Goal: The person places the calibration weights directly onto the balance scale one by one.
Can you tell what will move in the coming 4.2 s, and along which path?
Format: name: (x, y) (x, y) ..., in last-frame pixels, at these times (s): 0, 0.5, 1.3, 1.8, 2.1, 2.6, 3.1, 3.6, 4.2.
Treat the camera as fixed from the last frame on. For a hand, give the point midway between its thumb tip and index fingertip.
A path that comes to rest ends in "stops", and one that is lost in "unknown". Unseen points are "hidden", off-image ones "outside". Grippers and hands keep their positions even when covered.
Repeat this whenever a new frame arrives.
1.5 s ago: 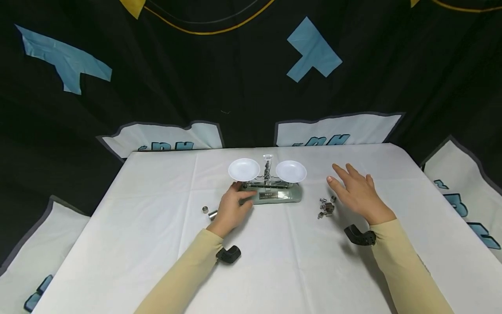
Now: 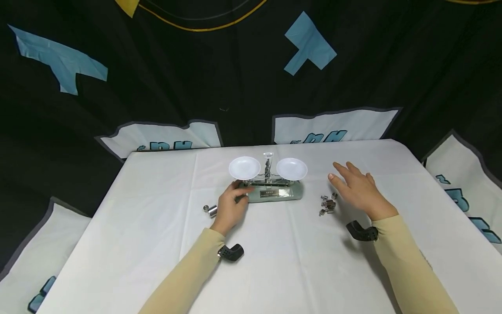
small steel calibration weight: (335, 196) (335, 196) (335, 196) (335, 196) (334, 194) (334, 194) (334, 194) (332, 186) (313, 161)
right hand: (325, 168) (329, 166) (329, 185) (327, 189) (326, 191) (326, 193) (327, 193) (325, 184) (306, 159)

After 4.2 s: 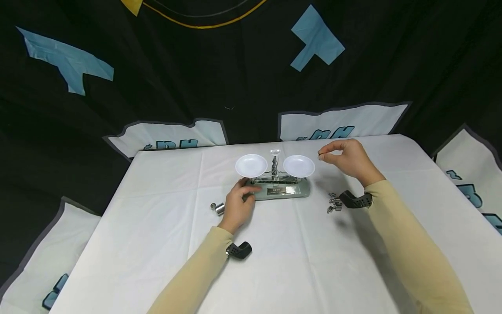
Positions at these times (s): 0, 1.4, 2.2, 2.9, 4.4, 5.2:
small steel calibration weight: (321, 158) (290, 165) stops
right hand: (313, 156) (284, 163) (285, 161) (305, 156) (345, 170) (327, 186)

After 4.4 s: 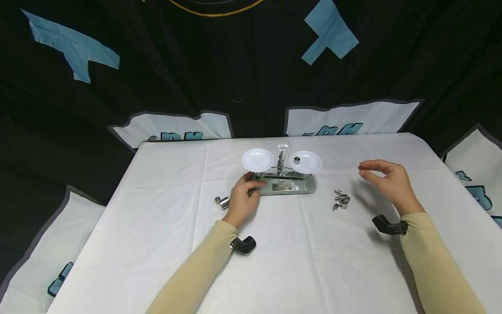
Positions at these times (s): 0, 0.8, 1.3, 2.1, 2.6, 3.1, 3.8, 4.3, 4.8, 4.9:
medium steel calibration weight: (344, 197) (344, 197) hidden hidden hidden hidden (337, 194) (338, 193) (339, 187) (340, 186)
right hand: (353, 168) (334, 183) (329, 196) (329, 199) (330, 197) (329, 191) (329, 190) (330, 189) (333, 182) (333, 181)

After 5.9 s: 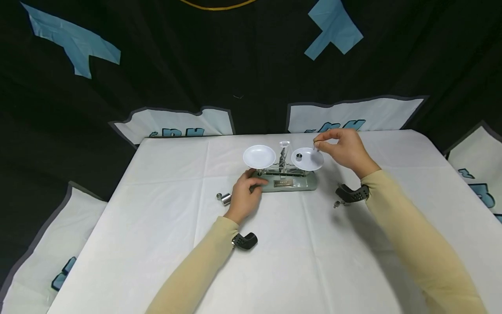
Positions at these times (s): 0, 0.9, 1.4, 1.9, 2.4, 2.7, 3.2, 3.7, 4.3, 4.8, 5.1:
medium steel calibration weight: (316, 147) (304, 155) stops
right hand: (309, 143) (298, 150) (297, 150) (297, 150) (300, 147) (309, 146) (334, 148) (344, 157) (338, 166) (330, 179) (330, 182)

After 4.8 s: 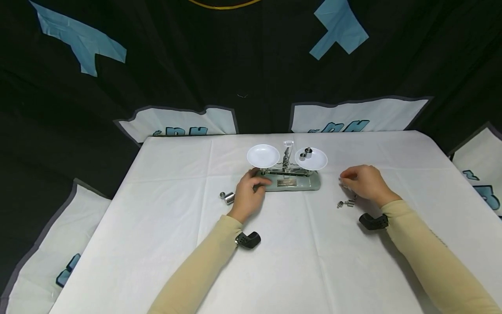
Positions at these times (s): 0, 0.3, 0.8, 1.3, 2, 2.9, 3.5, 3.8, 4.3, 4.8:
tiny steel calibration weight: (343, 185) hidden hidden hidden (342, 188) (341, 171) (334, 153) (325, 152) (315, 154) (314, 154)
right hand: (334, 179) (333, 182) (333, 186) (333, 186) (336, 184) (335, 169) (328, 151) (320, 148) (310, 152) (309, 152)

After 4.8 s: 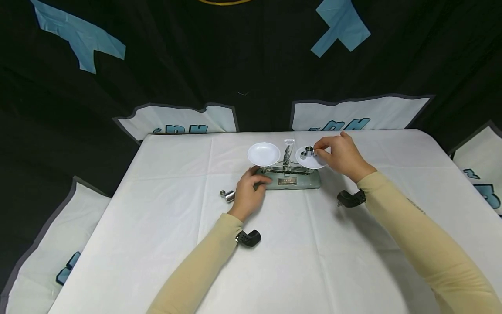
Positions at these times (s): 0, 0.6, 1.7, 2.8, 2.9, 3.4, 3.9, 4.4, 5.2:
right hand: (309, 151) (308, 149) (329, 150) (338, 195) (338, 197) (340, 200) (339, 201) (339, 200) (337, 196)

